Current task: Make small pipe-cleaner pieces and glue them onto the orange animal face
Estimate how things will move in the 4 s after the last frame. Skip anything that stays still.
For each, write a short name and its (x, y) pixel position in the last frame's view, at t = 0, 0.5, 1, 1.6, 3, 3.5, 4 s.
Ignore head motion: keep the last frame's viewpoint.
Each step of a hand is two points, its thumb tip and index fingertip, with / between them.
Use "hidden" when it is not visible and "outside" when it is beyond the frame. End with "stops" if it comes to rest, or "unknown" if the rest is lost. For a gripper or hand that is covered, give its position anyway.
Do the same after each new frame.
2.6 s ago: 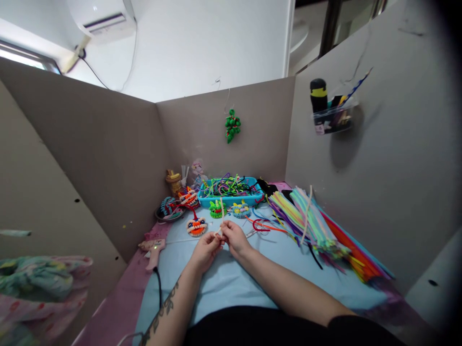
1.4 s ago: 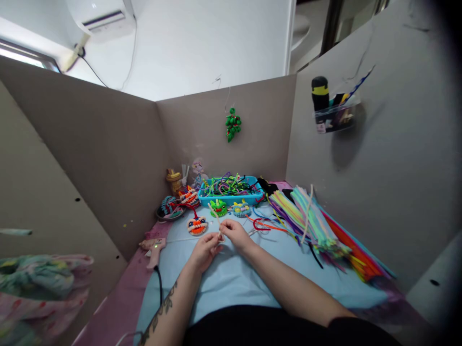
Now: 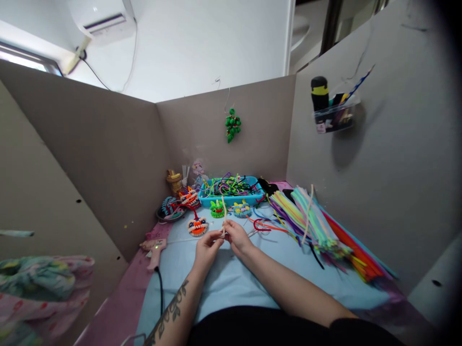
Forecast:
short cream pipe cleaner: (225, 215) (230, 212) (221, 222) (206, 218) (210, 222) (209, 223) (214, 218)
small red pipe-cleaner oval piece: (219, 239) (209, 246) (219, 248) (208, 245) (209, 245) (209, 246) (212, 242)
left hand: (224, 240)/(222, 234) (207, 239)/(206, 241) (219, 239)/(220, 240) (208, 239)/(207, 238) (210, 239)/(212, 242) (212, 240)/(210, 246) (213, 240)/(214, 238)
right hand: (222, 223)/(224, 226) (227, 219)/(229, 223) (221, 228)/(223, 232) (205, 227)/(206, 231) (209, 226)/(212, 233) (209, 226)/(212, 233) (210, 227)/(212, 229)

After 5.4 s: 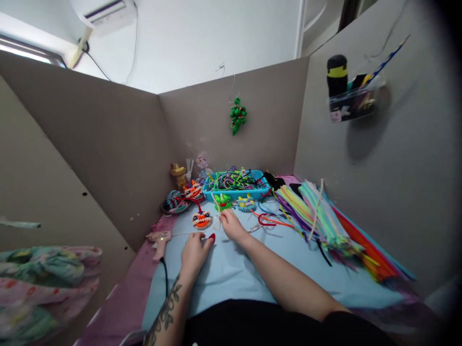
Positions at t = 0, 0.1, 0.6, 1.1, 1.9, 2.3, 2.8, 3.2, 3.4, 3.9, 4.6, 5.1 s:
short cream pipe cleaner: (218, 207) (218, 207) (216, 213) (219, 212) (218, 212) (218, 213) (214, 220) (214, 224) (214, 223) (218, 212) (219, 212) (216, 214)
small red pipe-cleaner oval piece: (212, 237) (212, 238) (212, 230) (213, 228) (212, 229) (211, 229) (210, 229) (211, 230) (211, 229) (212, 228) (209, 228) (207, 228)
left hand: (211, 239)/(206, 238) (213, 241)/(208, 240) (213, 230)/(210, 224) (214, 231)/(211, 223) (210, 229)/(209, 225) (209, 230)/(208, 226) (209, 230)/(208, 226) (210, 230)/(209, 226) (210, 230)/(209, 225) (215, 231)/(211, 224) (210, 230)/(209, 224) (207, 230)/(206, 224)
right hand: (222, 216)/(220, 219) (221, 217)/(220, 220) (218, 220)/(218, 225) (219, 219)/(219, 224) (217, 220)/(219, 226) (217, 220)/(218, 224) (214, 225)/(213, 219) (215, 223)/(216, 225) (217, 222)/(217, 225) (217, 220)/(218, 224) (215, 223)/(217, 226) (218, 224)/(215, 222)

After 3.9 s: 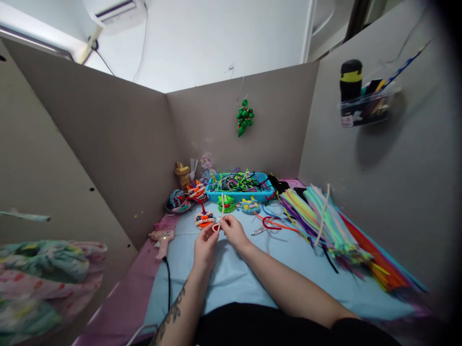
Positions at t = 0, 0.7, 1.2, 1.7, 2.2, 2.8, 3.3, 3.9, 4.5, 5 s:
short cream pipe cleaner: (222, 212) (224, 213) (221, 215) (226, 214) (227, 216) (227, 213) (224, 214) (224, 225) (223, 226) (221, 224)
small red pipe-cleaner oval piece: (216, 228) (214, 228) (211, 228) (213, 228) (214, 229) (216, 227) (221, 232) (223, 234) (222, 235) (221, 238)
left hand: (219, 232)/(215, 224) (215, 230)/(213, 224) (211, 230)/(210, 224) (214, 232)/(211, 225) (215, 231)/(212, 224) (218, 231)/(213, 223) (222, 233)/(221, 233) (217, 233)/(217, 230) (222, 235)/(221, 230) (222, 232)/(222, 233)
right hand: (221, 221)/(222, 225) (220, 223)/(222, 226) (222, 224)/(220, 222) (217, 224)/(220, 227) (218, 225)/(221, 227) (221, 220)/(226, 223) (223, 225)/(227, 226) (226, 229)/(229, 228) (224, 229)/(227, 229) (220, 231)/(225, 231)

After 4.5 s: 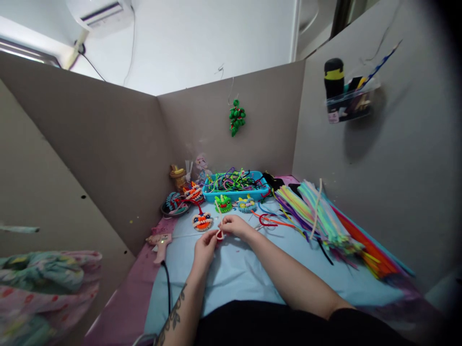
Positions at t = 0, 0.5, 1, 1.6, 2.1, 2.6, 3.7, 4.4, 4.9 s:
short cream pipe cleaner: (220, 227) (218, 225) (216, 225) (215, 226) (216, 225) (211, 224) (215, 228) (213, 227) (212, 225)
left hand: (219, 236)/(219, 231) (219, 233)/(219, 233) (219, 233)/(220, 236) (217, 235)/(217, 238) (219, 236)/(218, 237) (208, 227)/(209, 230) (215, 231)/(213, 239) (213, 231)/(212, 238) (214, 229)/(214, 231)
right hand: (221, 229)/(224, 229) (217, 231)/(222, 232) (216, 230)/(218, 230) (215, 232)/(215, 233) (218, 227)/(219, 232) (213, 230)/(210, 229) (214, 228)/(213, 227) (216, 227)/(213, 228) (229, 227)/(226, 231)

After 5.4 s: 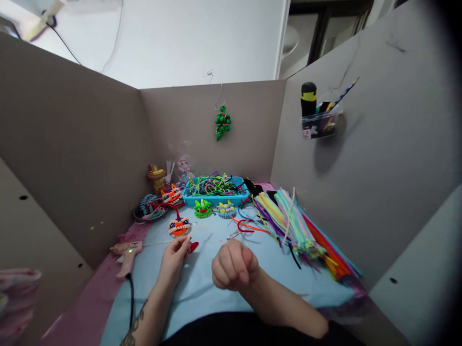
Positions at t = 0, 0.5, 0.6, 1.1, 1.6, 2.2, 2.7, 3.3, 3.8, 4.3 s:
short cream pipe cleaner: (188, 235) (189, 235) (189, 236) (186, 231) (186, 232) (200, 227) (212, 233) (216, 232) (219, 236) (217, 237)
small metal scissors: (235, 234) (235, 234) (235, 234) (235, 234) (236, 234) (220, 244) (223, 251) stops
left hand: (191, 239)/(192, 240) (192, 239)/(192, 239) (192, 239)/(192, 238) (188, 238)/(187, 235) (188, 239)/(188, 236) (199, 229)/(198, 227) (210, 236)/(209, 235) (213, 237)/(212, 237) (215, 239)/(215, 240) (216, 239)/(216, 240)
right hand: (247, 253)/(244, 281) (261, 278)/(252, 305) (261, 285)/(248, 310) (250, 238)/(243, 238) (246, 227)/(243, 227) (223, 258)/(223, 255) (226, 269)/(224, 265) (227, 274)/(224, 272) (224, 274)/(221, 269) (230, 271)/(219, 271)

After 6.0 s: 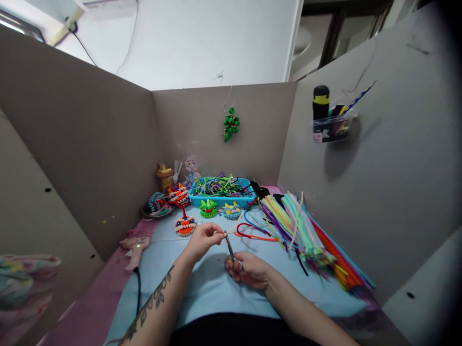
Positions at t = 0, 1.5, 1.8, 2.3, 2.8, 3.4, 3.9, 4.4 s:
short cream pipe cleaner: (223, 233) (224, 232) (222, 231) (230, 239) (225, 233) (227, 235) (224, 235) (230, 243)
small metal scissors: (232, 253) (233, 253) (232, 251) (236, 255) (233, 251) (233, 252) (232, 252) (241, 234)
right hand: (235, 264)/(230, 268) (231, 269)/(230, 269) (229, 265)/(233, 267) (241, 274)/(226, 267) (229, 265)/(233, 268) (233, 266)/(229, 267) (233, 265)/(229, 268) (238, 241)/(239, 246)

